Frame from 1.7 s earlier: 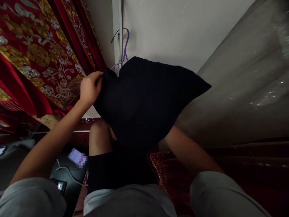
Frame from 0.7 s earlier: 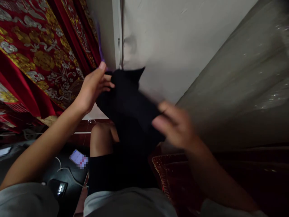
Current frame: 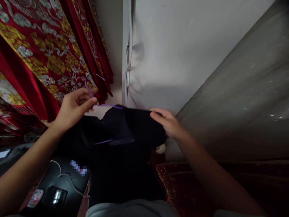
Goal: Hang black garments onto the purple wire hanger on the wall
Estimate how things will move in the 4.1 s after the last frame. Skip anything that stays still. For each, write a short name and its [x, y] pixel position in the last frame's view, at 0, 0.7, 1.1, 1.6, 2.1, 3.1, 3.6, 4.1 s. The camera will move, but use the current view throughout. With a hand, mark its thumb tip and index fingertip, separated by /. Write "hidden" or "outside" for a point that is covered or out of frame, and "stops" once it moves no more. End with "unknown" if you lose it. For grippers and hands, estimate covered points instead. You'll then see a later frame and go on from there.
black garment: [120, 142] [135, 116] [134, 118] [135, 120] [136, 117] [135, 124] [138, 115] [126, 138]
purple wire hanger: [99, 105] [130, 72] stops
left hand: [97, 99]/[97, 94] [127, 123]/[128, 121] [133, 137]/[129, 139] [134, 136]/[135, 136] [134, 120]/[133, 121] [130, 91]/[127, 94] [127, 105]/[128, 98] [101, 107]/[103, 109]

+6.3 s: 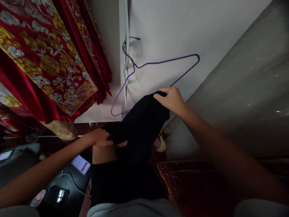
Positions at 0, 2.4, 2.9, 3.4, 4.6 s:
black garment: [138, 130] [146, 114] [141, 108] [120, 145] [131, 114]
purple wire hanger: [142, 75] [142, 75] [142, 75] [94, 96] hidden
left hand: [113, 143]/[109, 142] [107, 105]/[108, 107] [103, 67]/[106, 65] [104, 95]/[105, 91] [92, 112]/[94, 107]
right hand: [155, 95]/[164, 97] [197, 65]/[189, 71] [203, 62]/[195, 77] [141, 109]/[128, 113] unknown

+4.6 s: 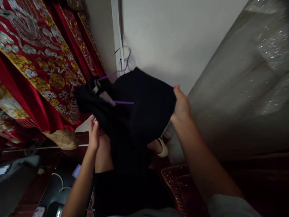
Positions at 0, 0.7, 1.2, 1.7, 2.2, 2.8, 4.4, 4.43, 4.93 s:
black garment: [131, 121] [137, 123] [142, 121] [127, 120] [133, 121] [130, 118] [135, 141] [135, 142] [140, 139]
left hand: [94, 121]/[96, 116] [106, 108]/[112, 97] [126, 102]/[126, 102] [127, 125]/[127, 120] [132, 145]/[132, 140] [133, 141]/[135, 141] [114, 173]/[111, 164] [115, 173]/[111, 161] [140, 99]/[137, 95]

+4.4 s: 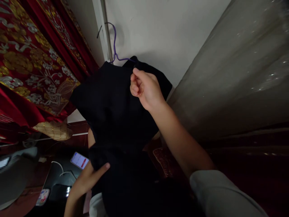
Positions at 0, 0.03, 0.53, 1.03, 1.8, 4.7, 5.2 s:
black garment: [121, 130] [121, 130] [124, 127] [113, 121] [124, 143] [120, 117] [99, 142]
purple wire hanger: [116, 58] [116, 58] [116, 58] [116, 58] [116, 58] [84, 63] [80, 102]
left hand: [103, 160]/[100, 152] [104, 160]/[101, 149] [123, 82]/[120, 77] [72, 102]/[76, 106] [120, 114]/[115, 101] [102, 71]/[107, 71] [78, 106]/[82, 113]
right hand: [133, 62]/[132, 81] [132, 66]/[132, 83] [120, 76]/[122, 89] [121, 112]/[121, 119] [119, 118]/[119, 119] [150, 104]/[161, 116] [126, 102]/[121, 97]

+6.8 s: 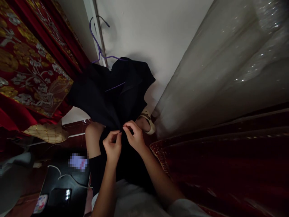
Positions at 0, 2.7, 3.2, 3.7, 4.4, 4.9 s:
black garment: [117, 105] [118, 122] [123, 106] [126, 103] [115, 104] [109, 152]
purple wire hanger: [101, 55] [101, 55] [101, 55] [101, 55] [67, 72] [100, 90]
left hand: [121, 133]/[121, 133] [84, 101]/[89, 100] [82, 75]/[81, 77] [85, 80]/[82, 81] [81, 72]/[77, 74] [115, 83]/[117, 67]
right hand: [125, 126]/[124, 128] [125, 91]/[129, 94] unknown

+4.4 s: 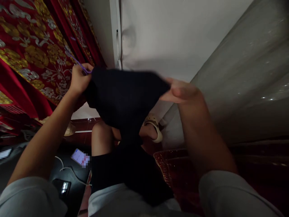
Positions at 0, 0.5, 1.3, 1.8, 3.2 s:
black garment: [126, 105] [115, 150] [126, 115] [123, 109] [127, 103]
purple wire hanger: [85, 70] [114, 90] [123, 59] stops
left hand: [98, 72]/[94, 73] [132, 86]/[135, 70] [119, 112]/[128, 101] [130, 122]/[128, 122] [130, 116]/[130, 117]
right hand: [168, 89]/[139, 81] [121, 106]/[120, 86] [141, 91]/[142, 63] [138, 73]/[128, 65] [133, 125]/[135, 131]

